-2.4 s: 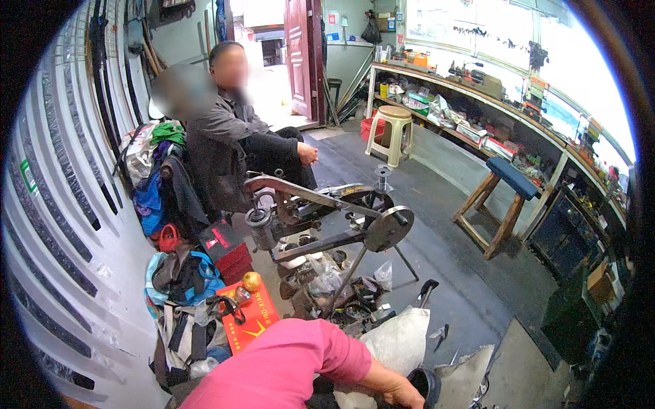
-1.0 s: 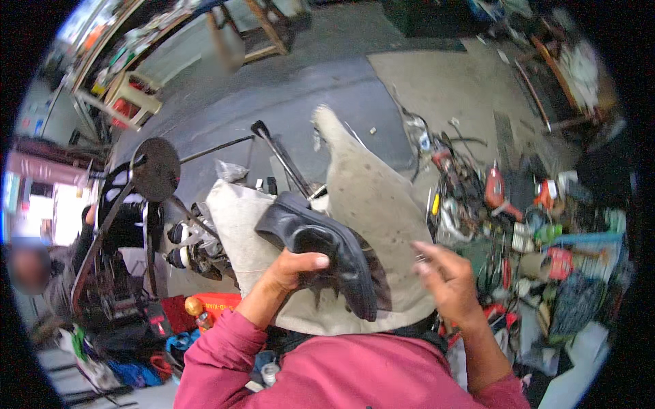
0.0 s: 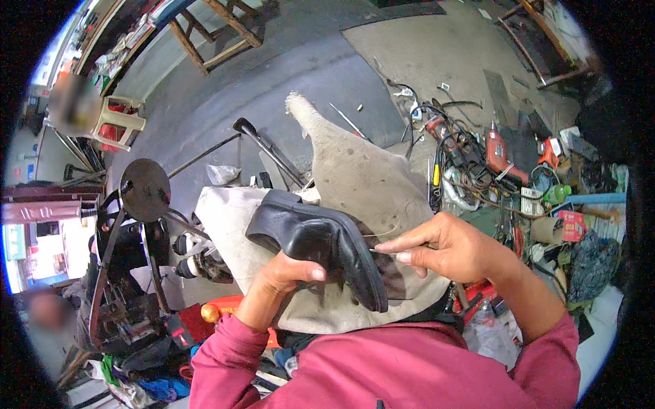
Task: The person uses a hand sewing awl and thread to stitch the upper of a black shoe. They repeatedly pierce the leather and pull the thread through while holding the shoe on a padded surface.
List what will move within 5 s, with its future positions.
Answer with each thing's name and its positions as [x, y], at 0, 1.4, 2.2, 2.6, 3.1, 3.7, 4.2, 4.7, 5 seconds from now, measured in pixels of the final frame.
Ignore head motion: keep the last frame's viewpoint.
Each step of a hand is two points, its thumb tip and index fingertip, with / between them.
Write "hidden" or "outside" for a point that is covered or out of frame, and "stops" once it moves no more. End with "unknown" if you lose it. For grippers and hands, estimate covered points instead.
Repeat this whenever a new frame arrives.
black leather shoe: [325, 242] [313, 211] [328, 225] [336, 228] [321, 244] [331, 242] [335, 238] [337, 246] [342, 246]
left hand: [323, 275]/[342, 229] [358, 239]/[357, 235] [352, 214]/[376, 230] [331, 235]/[333, 237] [287, 232]/[277, 231] [313, 220]/[316, 222] [306, 221]/[331, 224] [358, 225]/[376, 239] [358, 233]/[381, 246]
right hand: [404, 261]/[382, 252] [360, 237]/[362, 244] [421, 245]/[417, 243] [431, 228]/[421, 225] [429, 223]/[421, 222] [431, 226]/[425, 226] [425, 227]/[419, 227] [417, 239]/[411, 236] [413, 249]/[411, 245]

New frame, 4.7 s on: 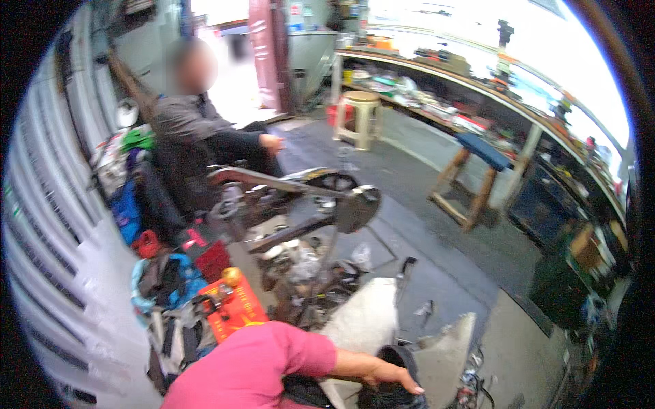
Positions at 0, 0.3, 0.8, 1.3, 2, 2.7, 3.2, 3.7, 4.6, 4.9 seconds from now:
thin beige thread: hidden hidden hidden hidden hidden hidden hidden [387, 358] [373, 350] [372, 356]
left hand: [418, 391]/[409, 404] [415, 394]/outside [421, 392]/outside [409, 394]/[403, 406] [413, 385]/[404, 397] [397, 387]/[384, 380] [365, 298]/[358, 313] [406, 400]/[412, 393] outside outside

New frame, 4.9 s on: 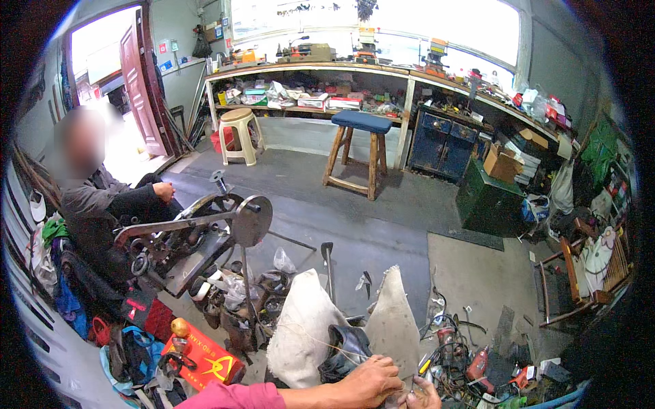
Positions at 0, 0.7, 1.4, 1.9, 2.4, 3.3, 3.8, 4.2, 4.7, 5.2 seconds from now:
black leather shoe: [348, 363] [362, 366] [359, 366] [353, 366] [354, 371] [352, 364] [359, 364] [348, 355] [349, 344] [349, 353]
metal sewing awl: [413, 389] [402, 385] hidden hidden [404, 389] [387, 399] [399, 395] hidden hidden hidden
thin beige thread: [319, 342] [332, 351] [334, 353] [320, 348] hidden hidden hidden hidden hidden hidden
left hand: [394, 394]/[399, 387] [381, 378]/[382, 374] [385, 376]/[385, 373] [393, 369]/[387, 365] [227, 272]/[231, 273] [201, 268]/[204, 270] [218, 284]/[220, 285] [264, 296]/[251, 283] [351, 346]/[352, 352] [371, 379]/[371, 385]
right hand: [412, 391]/[414, 376] [406, 395]/[403, 391] [461, 372]/[456, 364] [434, 374]/[420, 378] [382, 393]/[395, 395] [364, 398]/[382, 402] [379, 394]/[391, 399] [388, 384]/[392, 392] [392, 387]/[394, 390] [396, 386]/[395, 389]

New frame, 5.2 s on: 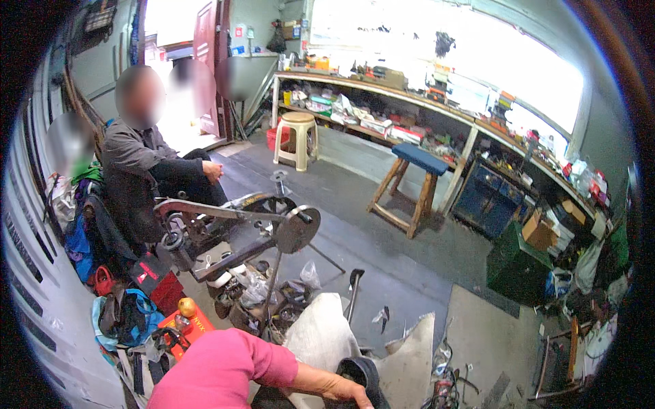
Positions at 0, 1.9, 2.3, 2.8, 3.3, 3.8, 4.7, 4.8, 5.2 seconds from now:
black leather shoe: [359, 383] [390, 382] [368, 371] [358, 353] [364, 350] [369, 351] [371, 397] stops
left hand: outside [365, 406]/[374, 396] [379, 404]/[371, 398] [387, 404]/[370, 407] [382, 402]/[365, 404] [398, 394]/[383, 404] [351, 386]/[358, 384] [346, 379]/[357, 374] [358, 362]/[350, 370]
right hand: outside outside outside [400, 408]/[393, 403] [390, 398]/[386, 401] [401, 408]/[399, 407] outside stops

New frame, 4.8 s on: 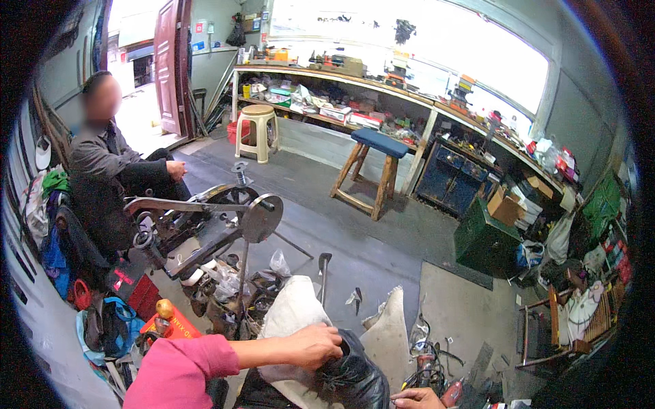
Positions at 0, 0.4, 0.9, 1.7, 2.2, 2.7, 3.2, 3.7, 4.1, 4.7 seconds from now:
black leather shoe: [356, 374] [356, 374] [344, 365] [335, 352] [345, 351] [340, 355] [347, 373] [342, 367] [341, 366] [344, 370]
metal sewing awl: [395, 398] [398, 399] hidden hidden hidden hidden [382, 403] hidden hidden hidden
left hand: [326, 360]/[336, 354] [334, 341]/[328, 349] [344, 339]/[343, 346] [361, 354]/[348, 374] [375, 368]/[374, 382] [373, 365]/[369, 384] [366, 369]/[366, 386] [367, 366]/[363, 382] [366, 368]/[362, 383] [360, 359]/[360, 373]
right hand: [394, 401]/[390, 399] [395, 400]/[391, 397] [398, 401]/[396, 400] [397, 395]/[394, 393] [399, 396]/[395, 394] [392, 398]/[390, 394] [386, 400]/[386, 398] [376, 401]/[381, 404] [388, 402]/[401, 408] [462, 389]/[448, 402]

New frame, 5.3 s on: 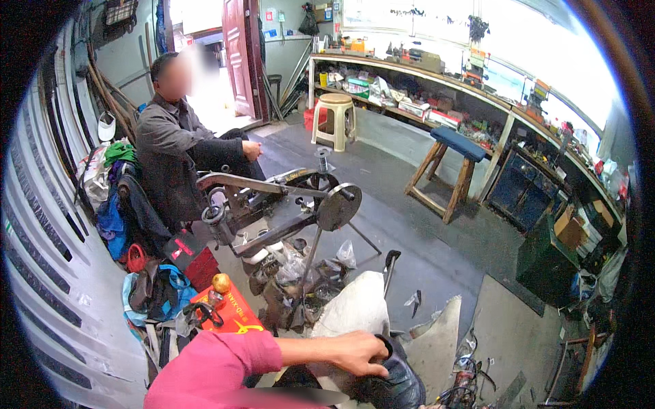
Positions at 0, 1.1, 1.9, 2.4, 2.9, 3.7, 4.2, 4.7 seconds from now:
black leather shoe: [392, 378] [389, 375] [382, 369] [385, 367] [379, 379] stops
left hand: [385, 370]/[378, 360] [382, 334]/[391, 312] outside/[427, 404] outside [403, 402]/[405, 399] [383, 355]/[388, 354] [357, 358]/[352, 349] [391, 308]/[385, 322]
right hand: [418, 407]/outside outside outside outside/[433, 404] outside outside [421, 404]/[412, 404] outside

